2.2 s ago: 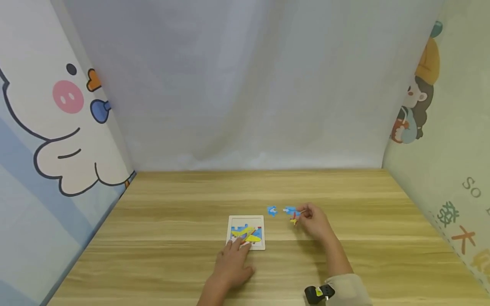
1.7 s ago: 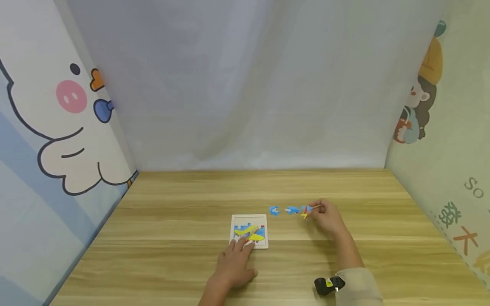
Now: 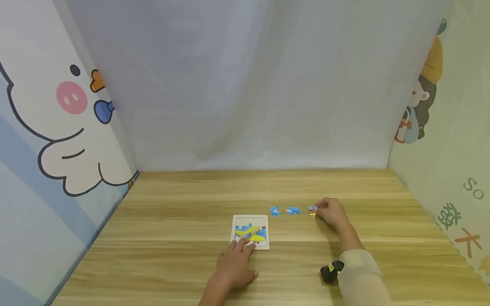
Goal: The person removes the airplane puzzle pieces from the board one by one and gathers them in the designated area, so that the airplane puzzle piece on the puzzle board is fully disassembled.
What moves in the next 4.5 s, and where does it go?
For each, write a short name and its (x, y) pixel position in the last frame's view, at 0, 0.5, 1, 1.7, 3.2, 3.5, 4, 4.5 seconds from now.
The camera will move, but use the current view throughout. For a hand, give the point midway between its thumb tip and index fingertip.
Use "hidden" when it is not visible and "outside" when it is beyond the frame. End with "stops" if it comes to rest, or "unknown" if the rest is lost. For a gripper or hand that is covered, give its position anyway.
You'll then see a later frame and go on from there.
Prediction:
right hand: (309, 206) (307, 205) (297, 204) (284, 211) (250, 215) (244, 216) (241, 221) (241, 224)

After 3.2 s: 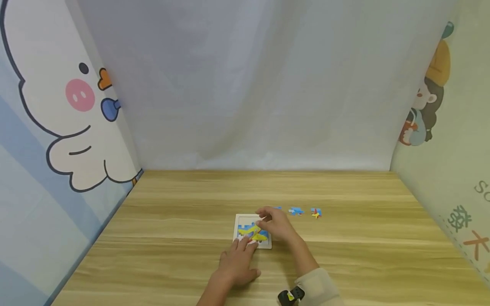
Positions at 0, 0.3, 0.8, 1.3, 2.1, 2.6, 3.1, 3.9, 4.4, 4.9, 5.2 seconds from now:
blue puzzle piece with yellow wing: (243, 229) (243, 229) (243, 229) (242, 228) (243, 228) (244, 227) (246, 224) (265, 223) (274, 224) (279, 225) (279, 225)
right hand: (253, 215) (247, 216) (244, 221) (243, 224) (244, 222) (244, 218) (247, 217) (265, 216) (273, 216) (278, 217) (278, 218)

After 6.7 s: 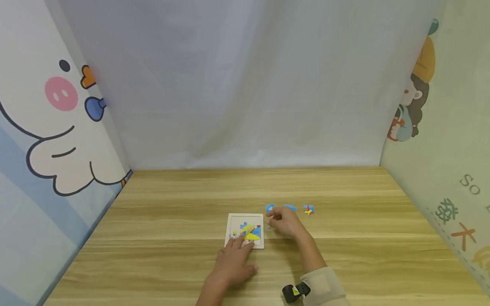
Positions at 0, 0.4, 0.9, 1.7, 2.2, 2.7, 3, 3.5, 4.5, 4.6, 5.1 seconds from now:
blue and yellow fuselage puzzle piece: (246, 228) (246, 228) (246, 228) (246, 228) (245, 227) (245, 226) (246, 226) (246, 222) (262, 224) (264, 224) (273, 222)
left hand: (252, 249) (256, 252) (256, 252) (256, 253) (256, 253) (256, 253) (256, 253) (256, 253) (260, 255) stops
right hand: (263, 215) (257, 215) (251, 216) (244, 221) (244, 222) (244, 221) (244, 220) (245, 214) (260, 215) (262, 216) (270, 215)

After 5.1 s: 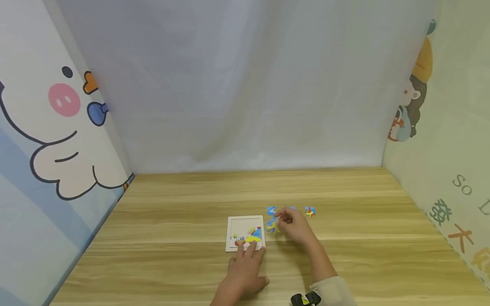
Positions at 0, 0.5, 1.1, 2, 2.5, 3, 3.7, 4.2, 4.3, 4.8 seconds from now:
blue and yellow fuselage puzzle piece: (273, 223) (280, 222) (290, 224) stops
right hand: (271, 216) (277, 214) (286, 215) (286, 215) (288, 215) (290, 219) (277, 220) (266, 221) (265, 221) (255, 223)

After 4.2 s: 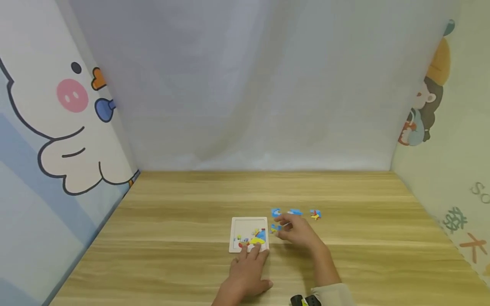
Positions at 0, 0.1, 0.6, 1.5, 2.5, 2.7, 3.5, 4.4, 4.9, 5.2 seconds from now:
blue puzzle piece with yellow tab and red corner: (260, 233) (260, 233) (260, 233) (260, 234) (260, 234) (259, 233) (277, 222) (300, 220) (311, 222) (316, 223)
right hand: (271, 223) (269, 223) (260, 224) (259, 229) (261, 227) (260, 226) (275, 216) (298, 214) (309, 215) (314, 217)

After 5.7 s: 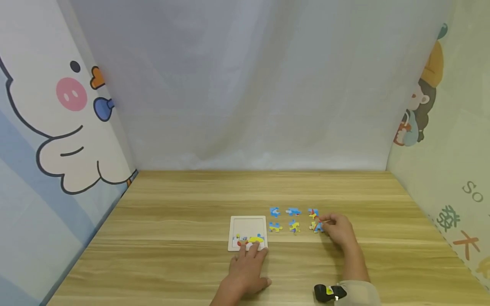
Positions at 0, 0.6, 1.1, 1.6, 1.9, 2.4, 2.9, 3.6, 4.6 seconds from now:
right hand: (314, 219) (314, 220) (310, 218) (293, 215) (276, 215) (256, 215) (244, 218) (238, 225) (236, 228)

